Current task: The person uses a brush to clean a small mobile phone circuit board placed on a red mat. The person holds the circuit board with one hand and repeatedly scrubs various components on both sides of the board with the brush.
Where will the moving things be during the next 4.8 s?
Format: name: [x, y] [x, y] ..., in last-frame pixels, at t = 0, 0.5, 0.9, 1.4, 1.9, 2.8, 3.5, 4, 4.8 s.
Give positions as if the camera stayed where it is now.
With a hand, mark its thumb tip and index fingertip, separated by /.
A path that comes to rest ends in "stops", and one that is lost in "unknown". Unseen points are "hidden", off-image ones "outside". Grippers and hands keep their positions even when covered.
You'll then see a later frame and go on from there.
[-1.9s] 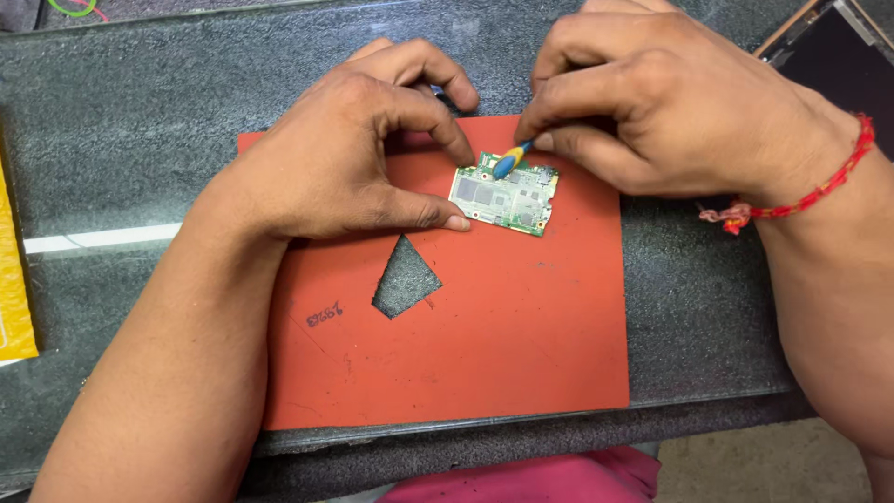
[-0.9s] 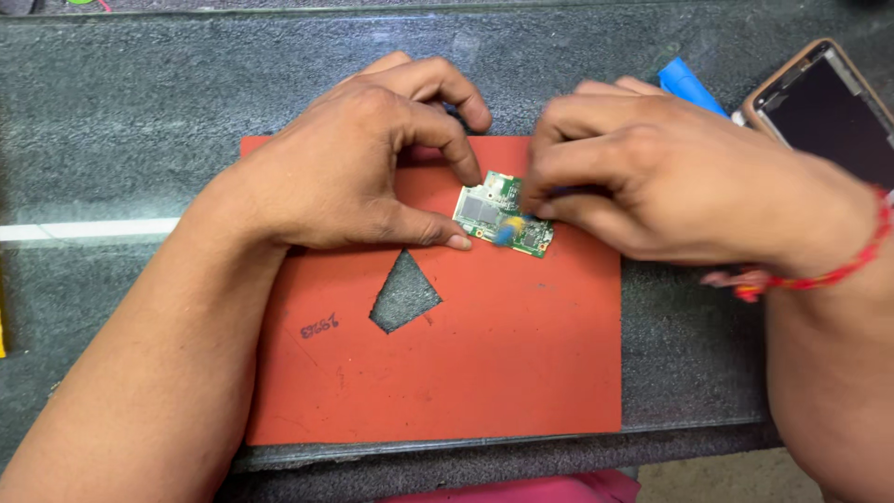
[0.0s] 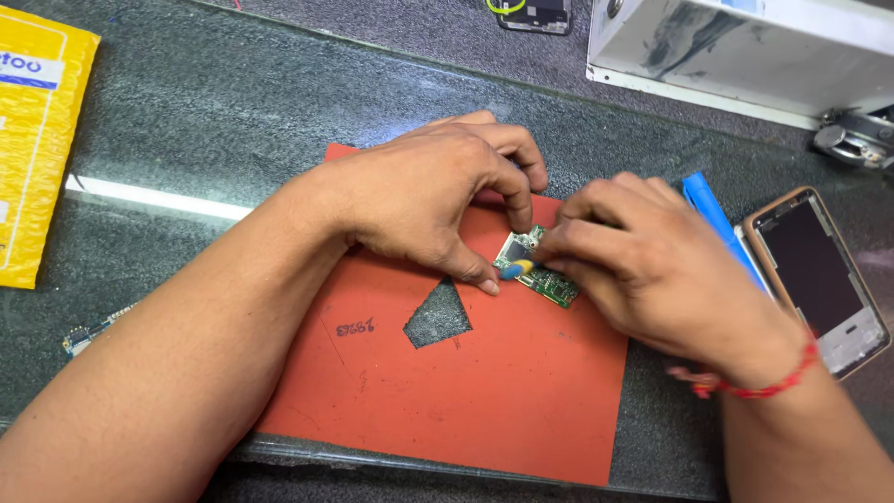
small green circuit board: [535, 268] [538, 265] [539, 265] [538, 266] [534, 267] [537, 263] [541, 264] [544, 233] [575, 246]
blue and yellow toothbrush: [528, 265] [581, 262] [582, 260] [558, 250] [550, 258] [590, 282] [580, 229] [570, 189] [574, 222]
left hand: [488, 294]/[508, 233] [484, 297]/[500, 231] [485, 300]/[479, 236] [485, 300]/[511, 237] [485, 297]/[512, 236] [485, 294]/[517, 231] [503, 303]/[518, 227] [536, 300]/[536, 184] [545, 300]/[608, 155]
right hand: [559, 278]/[550, 263] [596, 265]/[584, 251] [608, 260]/[595, 255] [589, 257]/[582, 239] [597, 259]/[587, 248] [626, 274]/[605, 268] [596, 236]/[587, 222] [604, 191]/[588, 169] [596, 254]/[578, 246]

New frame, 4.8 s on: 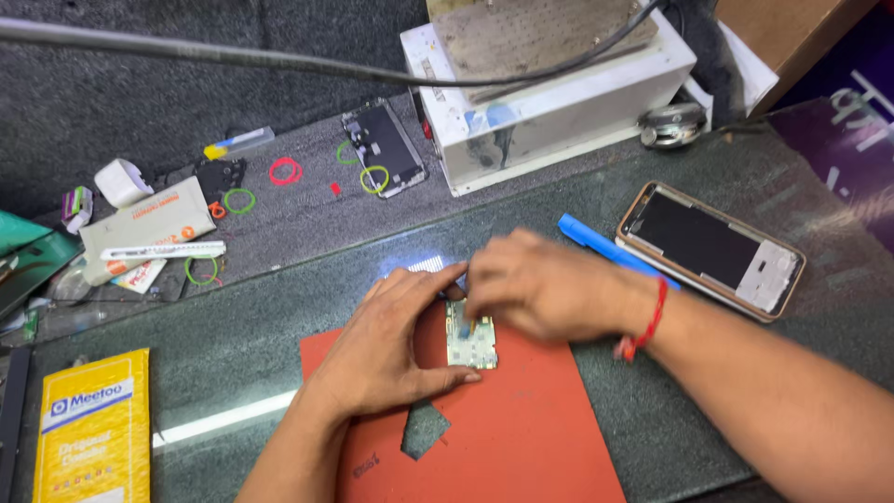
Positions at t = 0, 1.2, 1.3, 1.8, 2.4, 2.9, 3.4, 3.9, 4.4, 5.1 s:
small green circuit board: [471, 335] [462, 349] [457, 346] [452, 360] [446, 363] [441, 364] [443, 366] [442, 368] [441, 360] [438, 378]
blue and yellow toothbrush: [468, 316] [451, 342] [453, 315] [456, 324] [442, 340] [446, 323] [441, 326] [452, 344] [461, 335] [456, 337]
left hand: [473, 385]/[458, 265] [451, 397]/[442, 316] [450, 396]/[441, 311] [442, 413]/[431, 330] [436, 420]/[422, 329] [435, 419]/[432, 305] [436, 417]/[430, 290] [436, 419]/[435, 289] [429, 417]/[434, 332] [432, 432]/[436, 338]
right hand: [497, 330]/[479, 332] [479, 343]/[457, 349] [477, 317]/[458, 319] [480, 322]/[456, 322] [468, 349]/[443, 352] [475, 327]/[452, 336] [462, 318]/[443, 322] [476, 326]/[452, 337] [476, 322]/[464, 324] [487, 334]/[462, 344]

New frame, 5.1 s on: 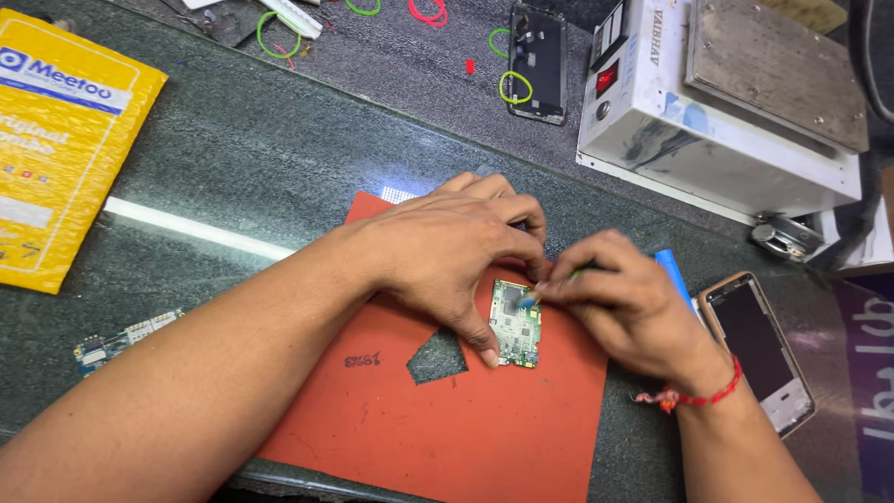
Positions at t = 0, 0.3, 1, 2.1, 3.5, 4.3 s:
small green circuit board: [515, 324] [513, 325] [515, 331] [526, 316] [549, 305] [547, 308]
blue and yellow toothbrush: [536, 296] [542, 297] [533, 314] [537, 303] [568, 312] [586, 315]
left hand: [481, 369]/[534, 286] [472, 369]/[523, 296] [485, 371]/[496, 291] [498, 349]/[527, 273] [517, 331]/[540, 277] [514, 336]/[537, 284]
right hand: [566, 313]/[542, 307] [560, 307]/[547, 301] [557, 324]/[544, 315] [571, 314]/[542, 304] [606, 327]/[586, 317] [610, 332]/[596, 323]

